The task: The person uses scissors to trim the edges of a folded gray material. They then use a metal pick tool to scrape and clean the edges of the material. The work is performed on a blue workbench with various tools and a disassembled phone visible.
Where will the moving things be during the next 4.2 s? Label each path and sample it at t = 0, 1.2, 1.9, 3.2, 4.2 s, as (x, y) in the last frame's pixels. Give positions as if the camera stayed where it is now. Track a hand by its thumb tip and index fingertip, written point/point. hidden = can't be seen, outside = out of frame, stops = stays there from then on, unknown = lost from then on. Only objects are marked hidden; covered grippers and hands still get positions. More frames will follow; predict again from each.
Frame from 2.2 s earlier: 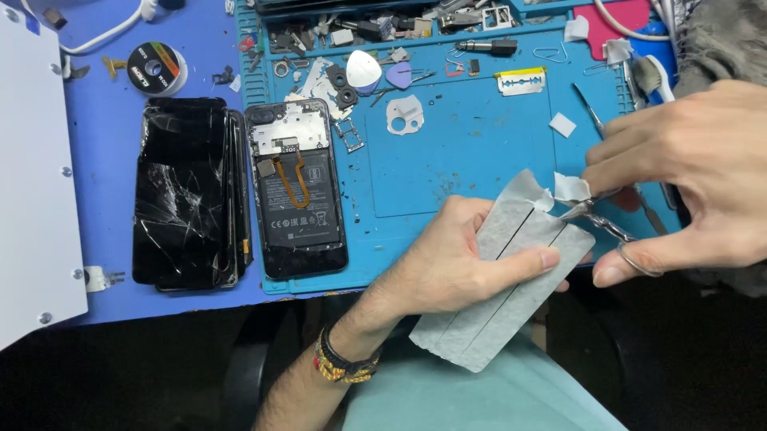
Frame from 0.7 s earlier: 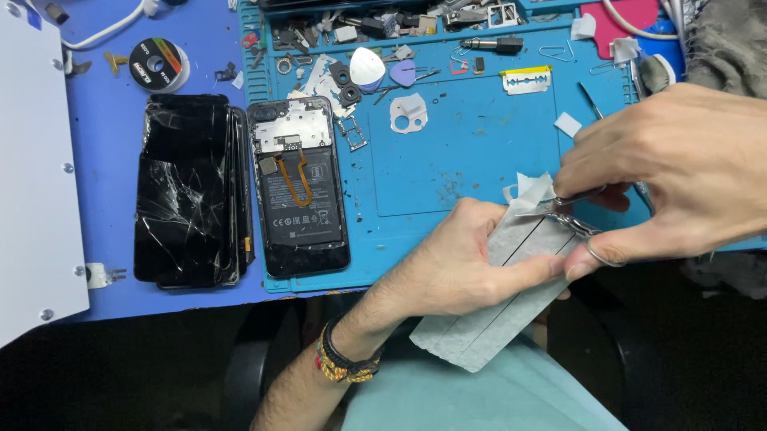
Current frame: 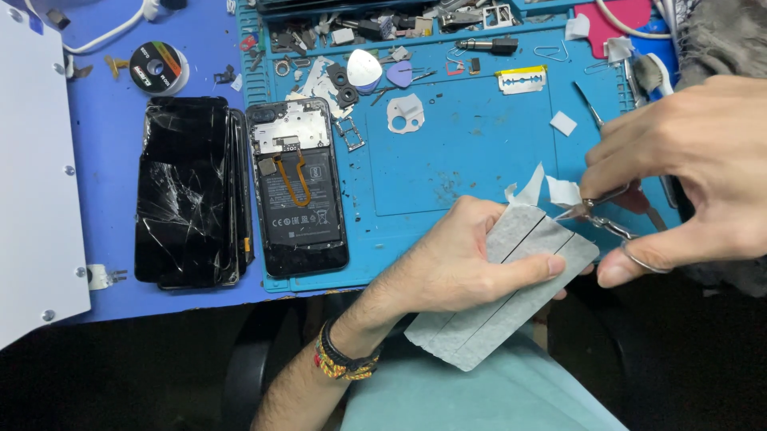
gray tape-covered panel: (501, 287) (496, 302) (507, 305) (527, 241) (527, 241)
small steel scissors: (596, 218) (589, 235) (594, 229) (613, 209) (597, 361)
white tape offcut: (549, 189) (566, 208) (571, 207) (564, 180) hidden
left hand: (560, 265)/(550, 271) (577, 292)/(532, 285) (592, 292)/(560, 284) (538, 203)/(542, 132) (547, 360)/(567, 354)
right hand: (597, 280)/(594, 222) (588, 287)/(598, 241) (604, 279)/(639, 228) (589, 243)/(606, 195) (609, 418)/(614, 358)

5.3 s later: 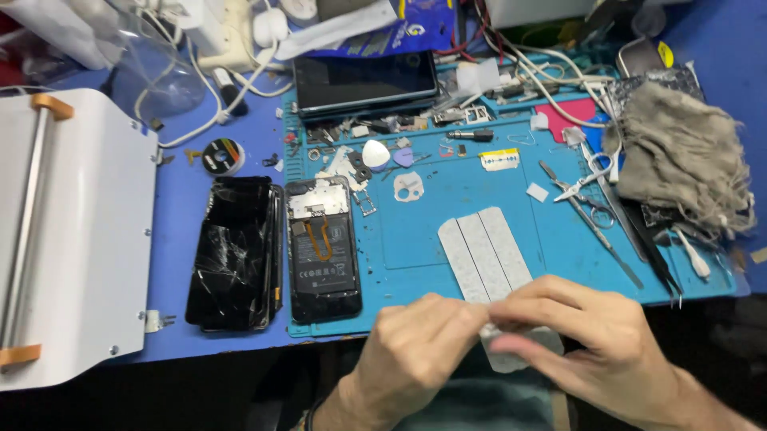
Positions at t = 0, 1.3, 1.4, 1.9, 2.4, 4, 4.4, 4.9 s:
gray tape-covered panel: (495, 283) (495, 283) (495, 283) (495, 283) (495, 283) (495, 283) (497, 297) outside
white tape offcut: (491, 328) (468, 346) (467, 340) (528, 336) hidden hidden hidden hidden
left hand: (481, 321)/(481, 321) (523, 373)/(525, 343) (496, 364)/(518, 336) (521, 328)/(519, 328) (493, 377)/(480, 383) (482, 366)/(485, 349) (503, 362)/(506, 366) (473, 425)/outside
right hand: (495, 350)/(493, 312) (515, 308)/(501, 295) (512, 305)/(506, 301) (514, 332)/(511, 322) (515, 393)/(472, 373) (749, 360)/(749, 344) (723, 347)/(730, 329) (566, 387)/(550, 324)

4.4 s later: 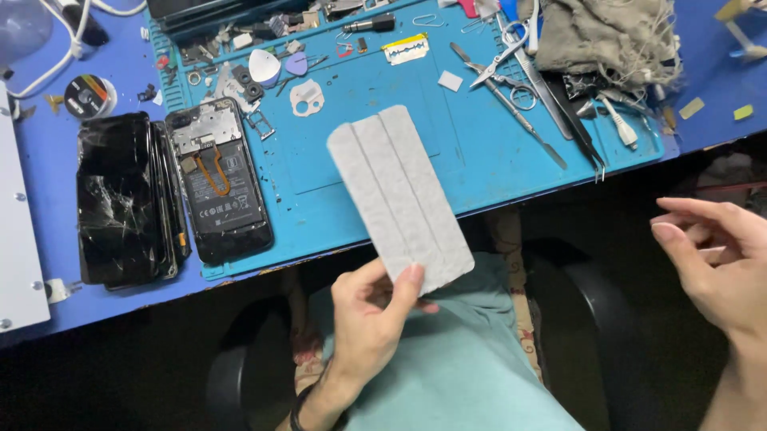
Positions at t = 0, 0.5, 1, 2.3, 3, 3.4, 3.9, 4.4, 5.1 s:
gray tape-covered panel: (400, 201) (436, 334) (398, 214) (341, 157) (358, 160) (358, 168) (351, 164) (353, 177) (353, 179)
flat-handled steel scalpel: (542, 90) (542, 90) (542, 90) (586, 131) (543, 165) (533, 170) (541, 115) (516, 90) (516, 90)
black tweezers: (578, 129) (578, 129) (578, 129) (578, 129) (578, 129) (578, 129) hidden hidden (548, 109)
left hand: (416, 268)/(425, 273) (380, 334)/(334, 357) (341, 231)/(376, 148) (316, 124)/(351, 93) (346, 111)/(382, 99) (343, 113)/(391, 107) (328, 109)/(358, 94) (347, 130)/(371, 125) (348, 134)/(370, 126)
right hand: (660, 221)/(668, 201) (466, 279)/(447, 218) (440, 263)/(453, 226) (623, 149)/(605, 137) (603, 171)/(576, 158) (587, 173)/(564, 157) (581, 124)/(570, 111) (563, 79)/(572, 81) (558, 125)/(567, 112)

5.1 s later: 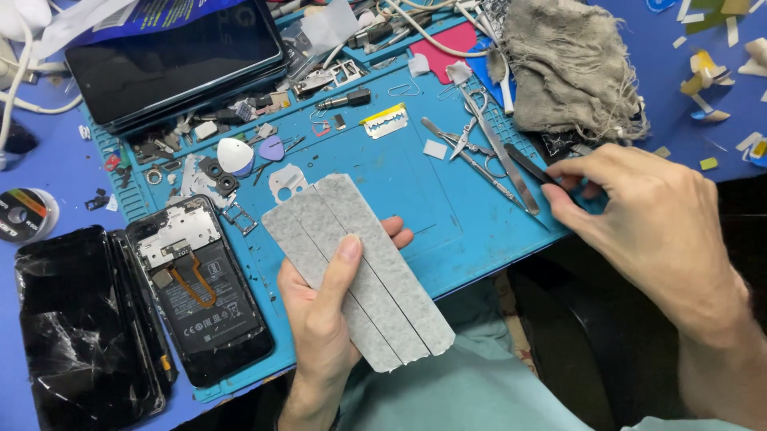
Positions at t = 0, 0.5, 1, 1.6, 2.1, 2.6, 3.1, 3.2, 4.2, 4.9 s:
gray tape-covered panel: (357, 273) (358, 270) (356, 270) (355, 270) (360, 276) (366, 282) (374, 311) (370, 313) (350, 316) (344, 320)
silver tweezer-like metal pick: hidden hidden hidden hidden hidden (605, 123) (616, 221) (568, 181) (410, 204) (401, 206)
frayed gray cloth: (572, 69) (572, 69) (572, 69) (555, 39) (540, 15) stops
black tweezers: (533, 168) (543, 154) stops
left hand: (353, 241)/(369, 218) (354, 240)/(368, 219) (351, 238)/(364, 219) (350, 239)/(357, 213) (353, 243)/(366, 216) (369, 248)/(381, 204) (363, 240)/(362, 196) (358, 241)/(370, 191) (347, 254)/(359, 230) (343, 257)/(353, 235)
right hand: (549, 188)/(556, 176) (566, 393)/(509, 357) (720, 410)/(714, 404) (611, 40)/(639, 10) (563, 153)/(582, 138) (632, 143)/(629, 146) (628, 184)/(601, 189) (577, 192)/(590, 145) (407, 176)/(397, 173) (397, 184)/(390, 181)

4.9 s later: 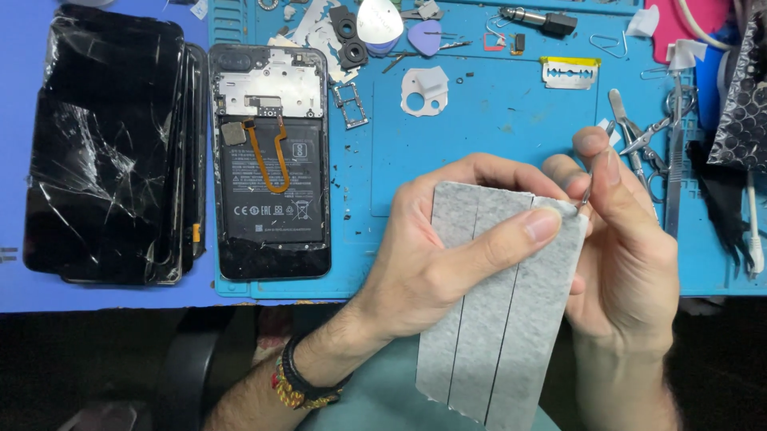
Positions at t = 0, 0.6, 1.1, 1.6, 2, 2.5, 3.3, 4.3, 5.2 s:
gray tape-covered panel: (497, 305) (498, 300) (511, 304) (509, 311) (508, 313) (511, 316) (512, 314) (513, 309) (505, 307)
silver tweezer-like metal pick: (587, 189) (638, 206) (632, 236) (622, 239) (616, 234) (621, 228) (617, 206) (723, 156) (610, 185)
left hand: (551, 227)/(554, 201) (546, 219)/(548, 197) (594, 242)/(571, 234) (593, 257)/(580, 246) (587, 249)/(570, 244) (593, 247)/(574, 243) (587, 240)/(548, 238) (578, 222)/(584, 211) (562, 219)/(561, 212)
right hand: (603, 160)/(591, 152) (763, 184)/(748, 189) (610, 226)/(585, 233) (600, 242)/(584, 253) (589, 237)/(579, 243) (602, 239)/(585, 237) (585, 224)/(600, 221) (723, 168)/(721, 135) (652, 169)/(630, 172)

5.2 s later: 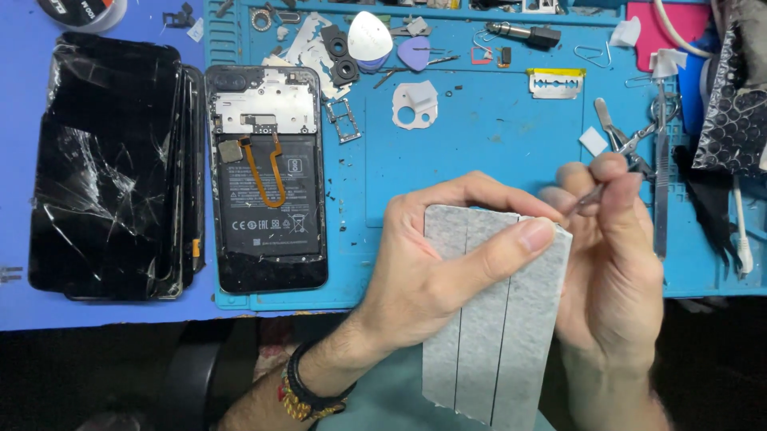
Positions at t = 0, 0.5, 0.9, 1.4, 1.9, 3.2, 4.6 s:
gray tape-covered panel: (491, 317) (486, 323) (485, 323) (482, 319) (481, 326) (480, 329) (478, 280)
silver tweezer-like metal pick: (593, 194) (633, 181) (597, 194) (572, 221) (570, 221) (570, 227) (540, 203)
left hand: (542, 232)/(543, 224) (536, 232)/(538, 220) (532, 233)/(540, 218) (533, 241)/(545, 225) (532, 242)/(544, 225) (535, 253)/(537, 235) (527, 232)/(523, 222)
right hand: (631, 179)/(612, 181) (685, 212)/(640, 161) (638, 190)/(609, 195) (597, 188)/(584, 194) (595, 194)/(581, 197) (592, 200)/(573, 204) (555, 196)/(540, 205)

